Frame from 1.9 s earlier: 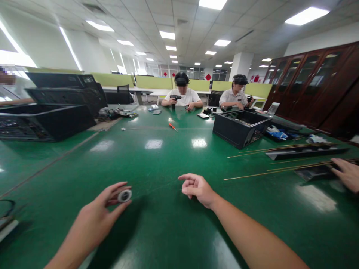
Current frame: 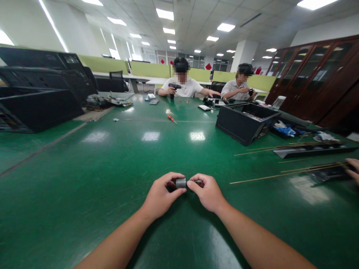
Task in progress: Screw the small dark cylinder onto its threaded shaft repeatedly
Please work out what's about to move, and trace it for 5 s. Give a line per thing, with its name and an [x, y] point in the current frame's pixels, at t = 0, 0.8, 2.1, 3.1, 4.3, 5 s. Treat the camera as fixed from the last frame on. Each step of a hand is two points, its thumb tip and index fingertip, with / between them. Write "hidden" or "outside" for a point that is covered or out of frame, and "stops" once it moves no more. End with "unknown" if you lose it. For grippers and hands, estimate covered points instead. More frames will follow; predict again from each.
small dark threaded ring: [188, 183] [188, 182] [190, 181] [192, 179] [194, 177] [197, 177]
right hand: [188, 183]/[188, 186] [189, 183]/[189, 184] [190, 183]/[189, 182] [191, 183]/[191, 180] [194, 181]/[194, 179] [196, 180]/[196, 177]

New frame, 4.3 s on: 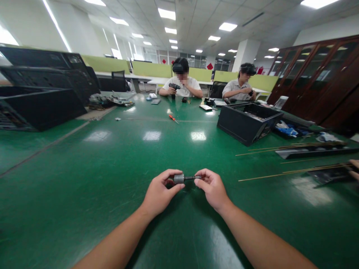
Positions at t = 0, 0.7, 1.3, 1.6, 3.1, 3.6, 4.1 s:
gray metal cylinder with threaded shaft: [179, 179] [179, 178] [178, 177] [178, 178] [141, 170] [105, 203] outside
small dark threaded ring: [195, 177] [198, 177] [199, 177] [198, 176] [206, 169] [201, 173] [184, 206]
left hand: [183, 184]/[182, 175] [183, 184]/[182, 174] [182, 182]/[181, 173] [182, 183]/[181, 173] [147, 175]/[142, 167] unknown
right hand: [195, 181]/[195, 178] [197, 180]/[197, 177] [197, 180]/[198, 177] [197, 179]/[198, 176] [210, 164]/[207, 178] [204, 168]/[201, 180] [185, 207]/[182, 205]

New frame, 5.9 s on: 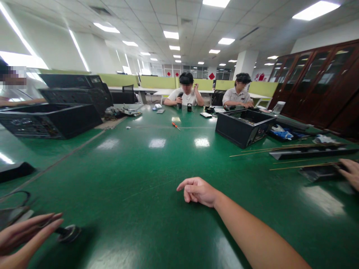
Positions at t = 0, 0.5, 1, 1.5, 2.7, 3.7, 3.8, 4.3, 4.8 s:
gray metal cylinder with threaded shaft: [68, 233] [88, 214] [101, 203] [176, 180] stops
right hand: [183, 189]/[177, 191] [183, 190]/[177, 192] [183, 190]/[177, 192] [188, 187]/[185, 173] [184, 189]/[182, 183] stops

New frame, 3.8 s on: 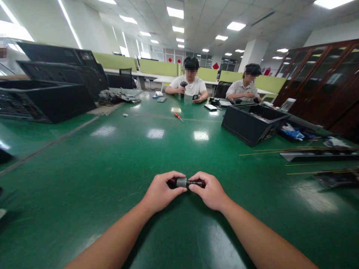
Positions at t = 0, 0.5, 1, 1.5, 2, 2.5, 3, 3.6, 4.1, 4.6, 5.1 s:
small dark threaded ring: [189, 182] [189, 182] [191, 182] [190, 183] [191, 182] [191, 182] [192, 181] [194, 181] [196, 179] stops
right hand: [190, 186]/[189, 184] [191, 187]/[189, 184] [192, 186]/[191, 184] [191, 187]/[192, 185] [191, 186]/[192, 184] [191, 186]/[193, 184] [192, 185]/[194, 183] [193, 184]/[195, 183] [195, 181]/[197, 181] stops

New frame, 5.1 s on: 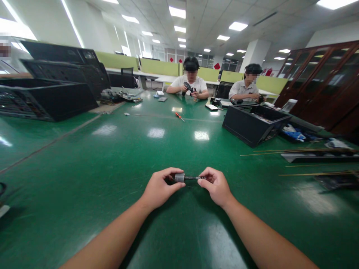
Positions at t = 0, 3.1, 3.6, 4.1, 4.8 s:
gray metal cylinder with threaded shaft: [180, 178] [66, 230] [118, 195] [148, 175] [183, 182]
small dark threaded ring: [199, 178] hidden hidden hidden [193, 183]
right hand: [198, 181]/[200, 181] [190, 191]/[183, 193] [189, 194]/[182, 195] [190, 191]/[186, 178] [195, 189]/[191, 177]

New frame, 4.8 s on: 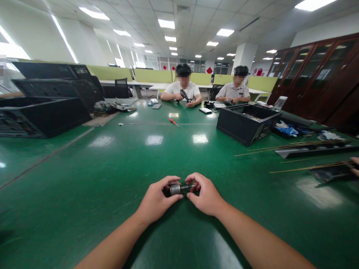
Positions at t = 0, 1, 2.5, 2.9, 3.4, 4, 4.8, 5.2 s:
left hand: [180, 195]/[180, 182] [182, 198]/[182, 190] [181, 198]/[181, 189] stops
right hand: [190, 196]/[185, 183] [186, 196]/[183, 192] [186, 194]/[184, 192] stops

